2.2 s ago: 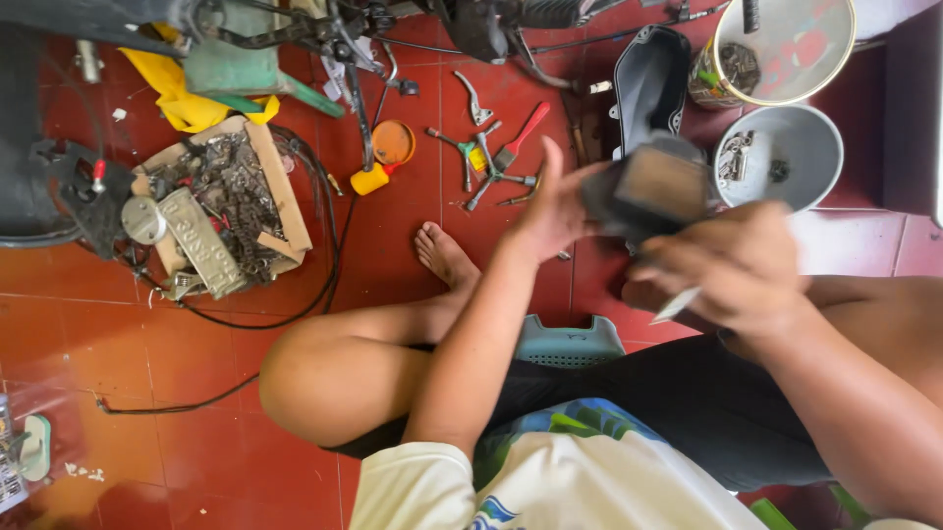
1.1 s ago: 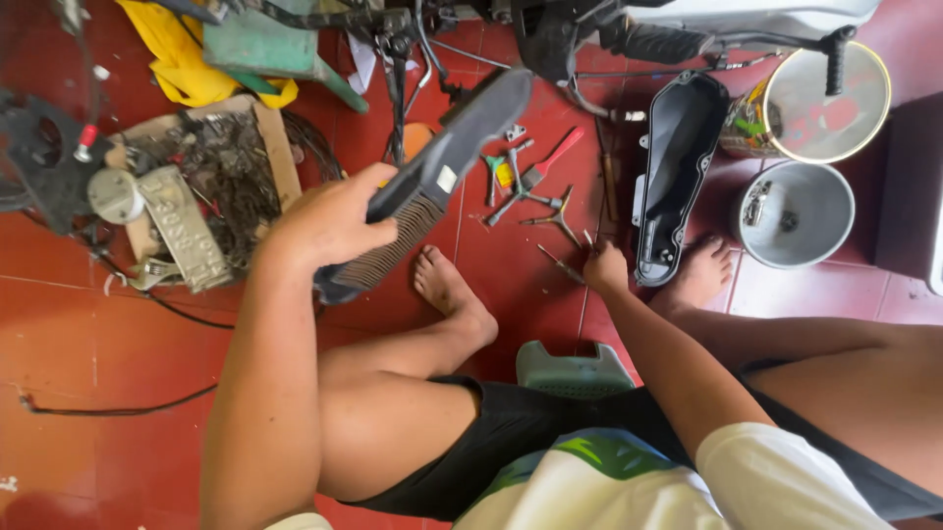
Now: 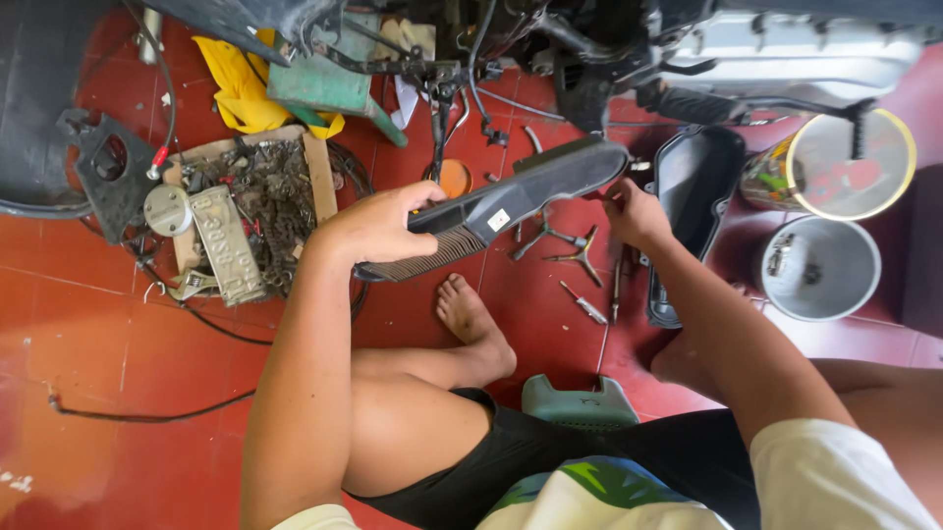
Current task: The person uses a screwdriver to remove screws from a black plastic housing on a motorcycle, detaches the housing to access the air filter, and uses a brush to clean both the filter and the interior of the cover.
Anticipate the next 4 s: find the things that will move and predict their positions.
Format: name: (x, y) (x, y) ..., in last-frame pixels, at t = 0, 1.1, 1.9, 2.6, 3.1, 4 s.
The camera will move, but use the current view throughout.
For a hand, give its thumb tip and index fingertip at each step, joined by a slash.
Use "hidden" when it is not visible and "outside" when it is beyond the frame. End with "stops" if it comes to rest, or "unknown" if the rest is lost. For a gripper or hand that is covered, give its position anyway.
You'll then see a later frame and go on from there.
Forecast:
air filter in gray plastic frame: (498, 211) (586, 74) (576, 58) (558, 61) (505, 40) (532, 39)
red-handled brush: hidden (728, 174) (726, 171) (679, 210) (711, 175) (662, 251)
left hand: (436, 251)/(448, 206) (549, 115)/(551, 102) (556, 74)/(549, 55) (538, 75)/(538, 66) (472, 59)/(467, 33) (517, 91)/(520, 74)
right hand: (607, 205)/(610, 196) (734, 173)/(717, 137) (722, 172)/(710, 151) (660, 204)/(663, 172) (699, 192)/(689, 146) (640, 264)/(637, 241)

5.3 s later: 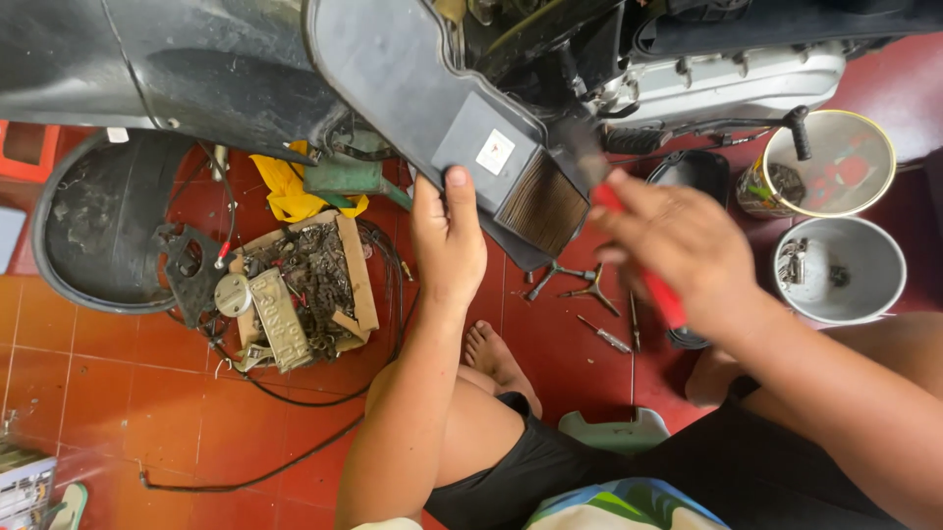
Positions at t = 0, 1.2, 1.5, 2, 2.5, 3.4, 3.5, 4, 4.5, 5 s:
air filter in gray plastic frame: (454, 130) (469, 121) (467, 124) (441, 115) (445, 128) (493, 134) (489, 135) (505, 141) (564, 172) (606, 244)
red-handled brush: (622, 224) (596, 303) (700, 177) (635, 240) (582, 288) (609, 285) (616, 278) (677, 233) (755, 155) (780, 133)
left hand: (453, 177)/(456, 155) (478, 182)/(482, 173) (476, 177)/(482, 162) (451, 168)/(453, 149) (436, 175)/(438, 150) (482, 173)/(493, 162) (483, 174)/(493, 158) (490, 167)/(500, 155) (541, 196)/(538, 207) (577, 219)/(581, 217)
right hand: (596, 249)/(596, 222) (573, 320)/(547, 309) (695, 199)/(666, 181) (607, 266)/(594, 245) (564, 314)/(558, 297) (593, 304)/(581, 281) (590, 289)/(585, 269) (629, 219)/(615, 216) (743, 147)/(708, 138) (784, 115)/(744, 107)

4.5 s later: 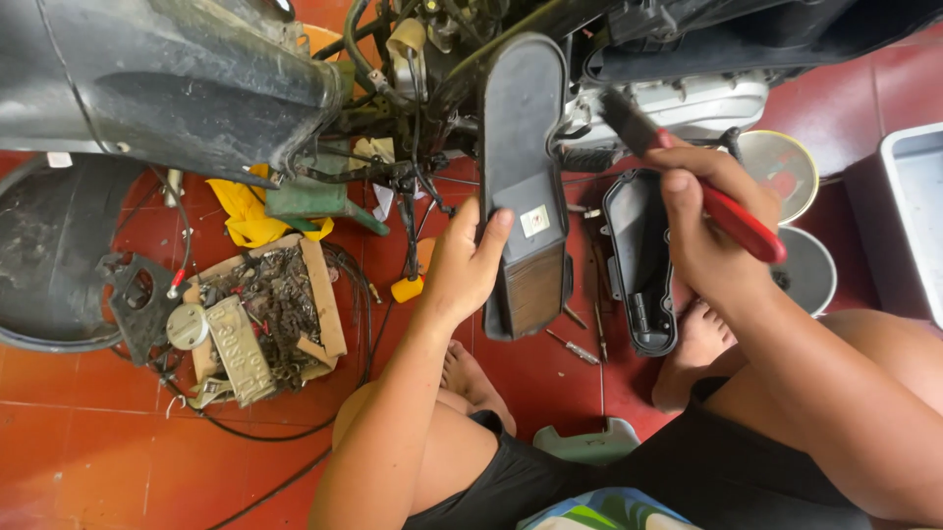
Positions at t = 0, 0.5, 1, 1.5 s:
air filter in gray plastic frame: (525, 191) (567, 259) (549, 262) (547, 221)
red-handled brush: (693, 174) (713, 155) (733, 135) (688, 158)
left hand: (503, 214)/(501, 225) (538, 235)/(542, 234) (541, 233)/(519, 216) (537, 245)/(521, 257)
right hand: (682, 166)/(652, 159) (714, 138)/(681, 131) (709, 120)/(694, 115) (667, 155)/(660, 143)

